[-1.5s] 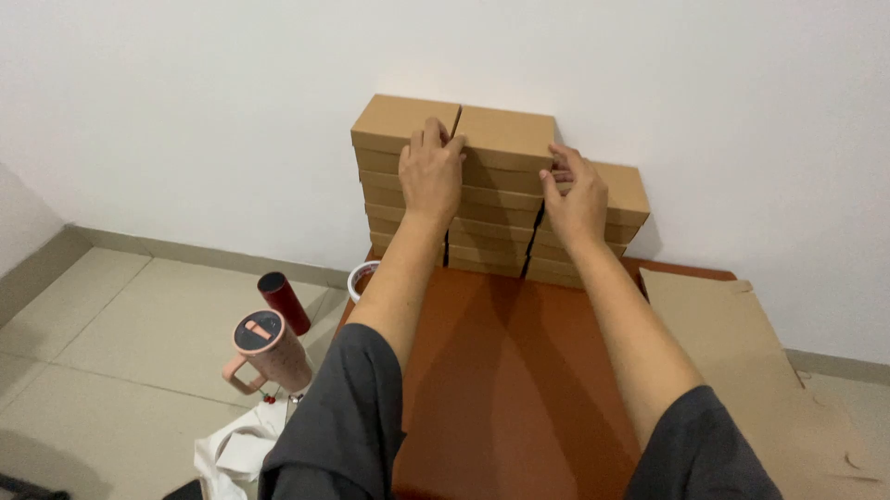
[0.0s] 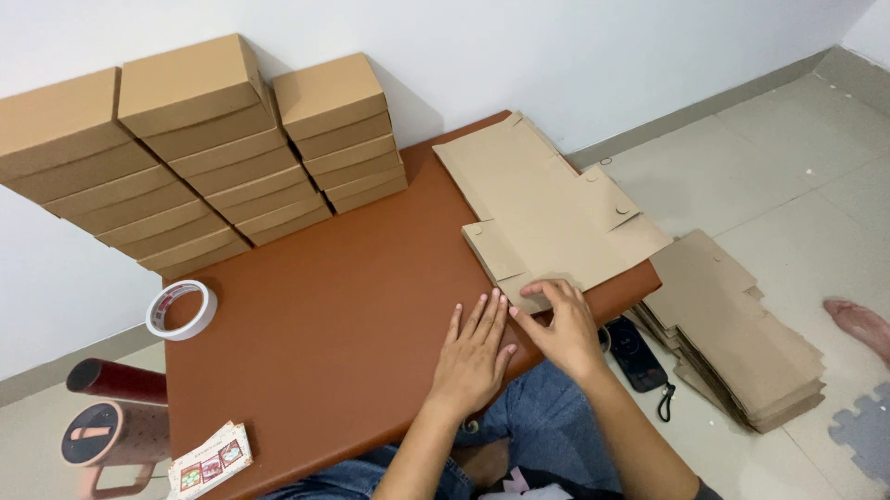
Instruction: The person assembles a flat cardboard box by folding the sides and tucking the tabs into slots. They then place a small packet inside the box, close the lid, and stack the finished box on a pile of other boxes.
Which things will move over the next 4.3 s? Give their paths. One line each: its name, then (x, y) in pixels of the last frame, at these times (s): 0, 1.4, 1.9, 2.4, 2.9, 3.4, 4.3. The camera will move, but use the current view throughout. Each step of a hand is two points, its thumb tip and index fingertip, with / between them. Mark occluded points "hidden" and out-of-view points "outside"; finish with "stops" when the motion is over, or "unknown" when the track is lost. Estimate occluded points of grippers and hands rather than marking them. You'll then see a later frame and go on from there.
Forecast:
brown die-cut cardboard box blank: (549, 215) (480, 283) (365, 366) (351, 353) (356, 358) (350, 351) (358, 346)
left hand: (516, 345)/(506, 299) (431, 405)/(373, 368) (353, 485)/(363, 466) (339, 415)/(324, 399) (323, 410)/(321, 387) (340, 418)/(335, 391) (299, 477)/(331, 417)
right hand: (515, 311)/(522, 296) (475, 374)/(458, 365) (437, 436)/(415, 430) (445, 360)/(434, 324) (412, 415)/(406, 369) (359, 469)/(344, 418) (508, 402)/(472, 362)

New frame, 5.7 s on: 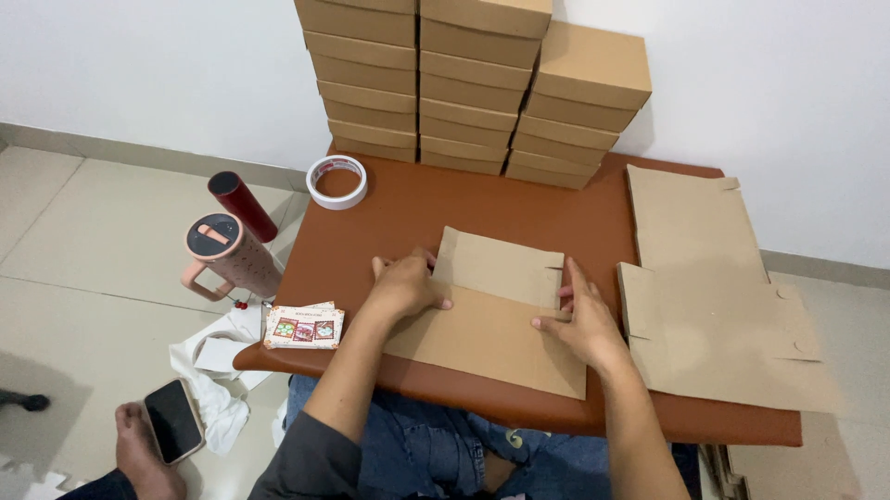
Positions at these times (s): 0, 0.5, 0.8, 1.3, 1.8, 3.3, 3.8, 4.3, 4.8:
brown die-cut cardboard box blank: (494, 317) (523, 319) (502, 370) (500, 313) (509, 314) (514, 319) (501, 315) (505, 311) (512, 319)
left hand: (446, 309)/(432, 269) (449, 301)/(446, 290) (421, 370)/(436, 362) (442, 318)/(433, 277) (444, 316)/(437, 288) (446, 275)/(437, 250) (448, 276)/(441, 251) (462, 276)/(457, 265) (514, 318)/(489, 274)
right hand: (536, 326)/(571, 262) (570, 321)/(569, 302) (542, 394)/(544, 370) (547, 330)/(583, 290) (443, 355)/(457, 306) (462, 298)/(457, 262) (551, 295)/(553, 267) (553, 269)/(577, 253) (561, 332)/(582, 307)

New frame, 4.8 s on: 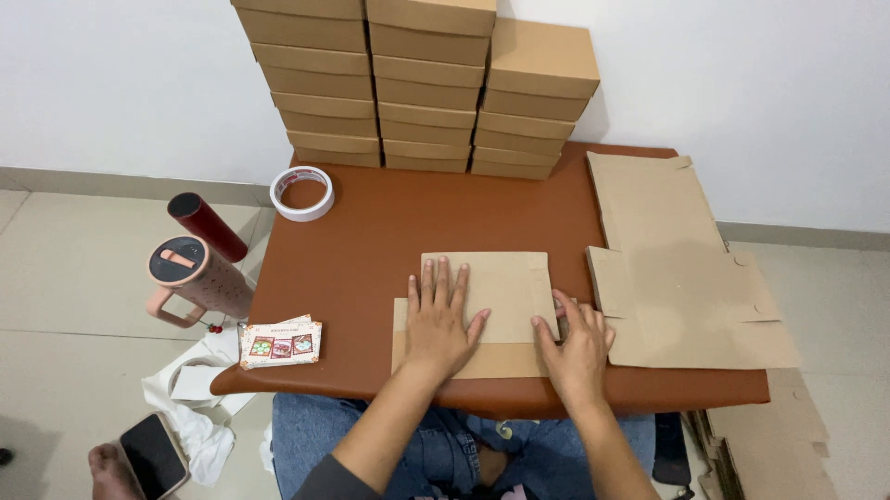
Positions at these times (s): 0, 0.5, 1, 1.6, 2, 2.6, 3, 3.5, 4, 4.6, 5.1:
brown die-cut cardboard box blank: (489, 312) (487, 313) (486, 313) (485, 315) (491, 313) (489, 316) (472, 301) (450, 288) (442, 281) (438, 279) (436, 276)
left hand: (490, 311)/(463, 271) (487, 311)/(474, 267) (488, 311)/(474, 267) (477, 327)/(428, 267) (490, 326)/(465, 279) (473, 265)/(469, 245) (412, 211)/(414, 213) (338, 215)/(344, 218) (283, 259)/(290, 259) (511, 354)/(511, 327) (490, 386)/(495, 329)
right hand: (538, 320)/(555, 293) (505, 329)/(517, 293) (497, 282)/(514, 249) (506, 354)/(523, 307) (506, 354)/(524, 306) (503, 369)/(510, 322) (498, 396)/(495, 363) (493, 369)/(447, 354) (545, 367)/(523, 332) (534, 317)/(537, 302) (542, 342)/(526, 330)

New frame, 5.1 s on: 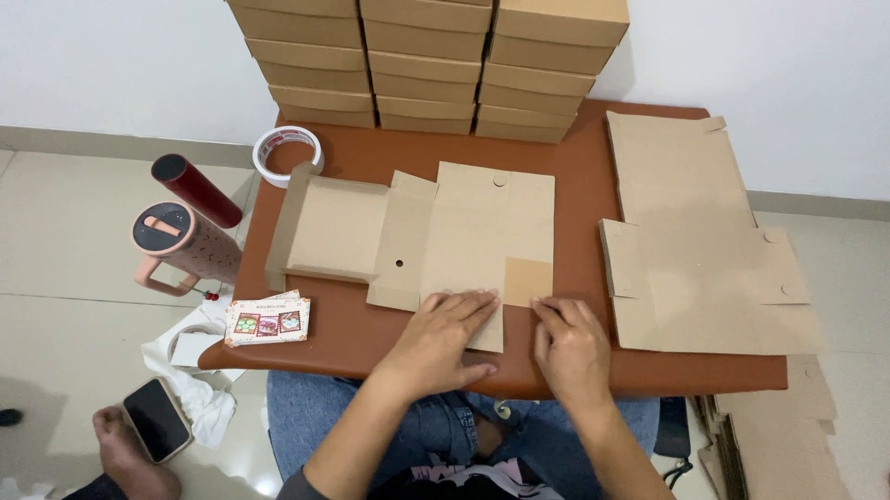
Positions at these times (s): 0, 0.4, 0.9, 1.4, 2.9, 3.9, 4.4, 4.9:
brown die-cut cardboard box blank: (434, 250) (431, 233) (440, 229) (439, 224) (437, 251) (424, 251) stops
left hand: (489, 370)/(496, 308) (449, 277)/(450, 243) (421, 257)/(442, 269) (442, 274)/(449, 246) (495, 355)/(472, 295) (487, 334)/(496, 315) stops
right hand: (547, 322)/(530, 308) (518, 333)/(504, 296) (466, 316)/(453, 291) (486, 296)/(490, 257) (541, 344)/(525, 317) (517, 308)/(506, 284) (487, 282)/(475, 251) (465, 261)/(466, 207)

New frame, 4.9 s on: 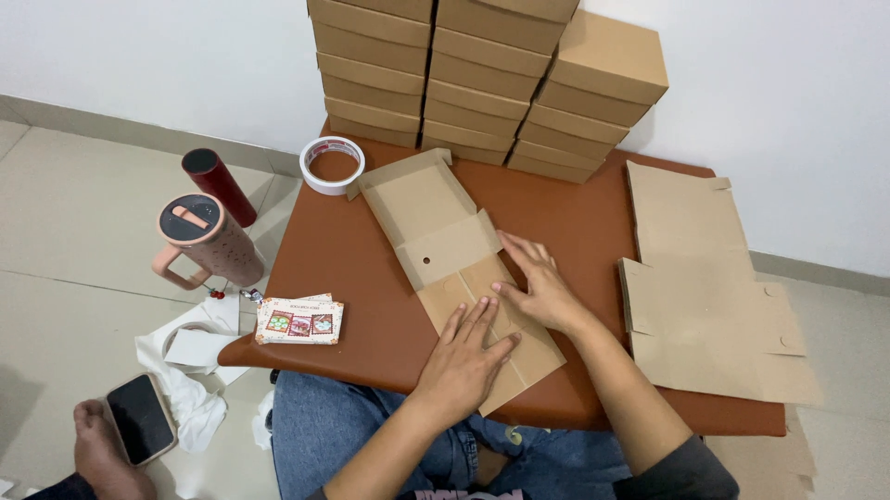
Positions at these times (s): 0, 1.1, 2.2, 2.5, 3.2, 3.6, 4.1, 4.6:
brown die-cut cardboard box blank: (456, 267) (467, 276) (491, 275) stops
left hand: (509, 356)/(518, 336) (437, 303)/(479, 272) (511, 321)/(536, 329) (552, 342)/(555, 347) (560, 348)/(549, 362) (560, 351)/(552, 363) (564, 352)/(555, 366) (562, 347)/(561, 359)
right hand: (493, 284)/(497, 233) (494, 414)/(522, 384) (610, 353)/(611, 347) (579, 339)/(578, 326) (586, 338)/(569, 335) stops

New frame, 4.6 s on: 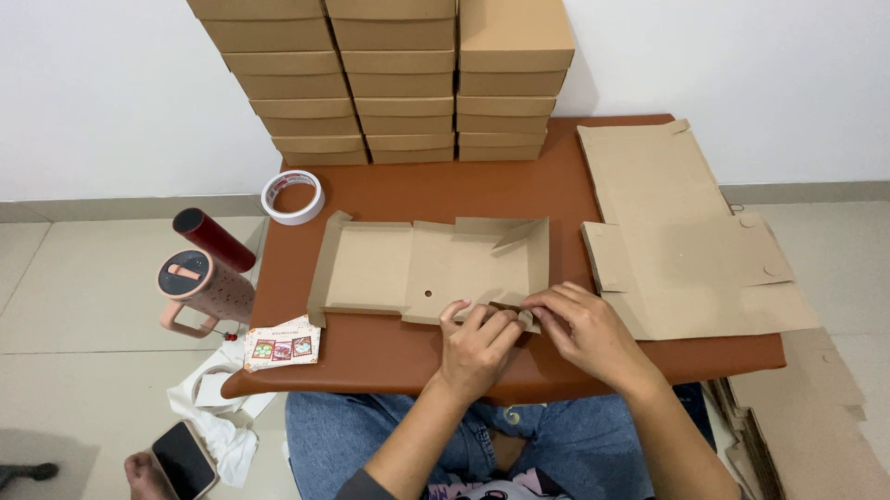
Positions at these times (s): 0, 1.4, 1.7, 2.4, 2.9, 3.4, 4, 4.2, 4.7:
brown die-cut cardboard box blank: (439, 269) (443, 275) (464, 277) (450, 277) (452, 278) stops
left hand: (515, 320)/(517, 332) (516, 323)/(518, 337) (474, 350)/(495, 361) (459, 377)/(448, 371) (449, 372)/(449, 365) (458, 364)/(453, 371) (458, 364)/(459, 364) (463, 366)/(466, 363) (452, 383)/(442, 379)
right hand: (537, 309)/(521, 307) (560, 271)/(538, 280) (589, 309)/(580, 310) (479, 351)/(464, 332) (472, 372)/(471, 380) (472, 374)/(480, 389) (467, 369)/(482, 384) (465, 369)/(482, 383) (465, 355)/(466, 362)

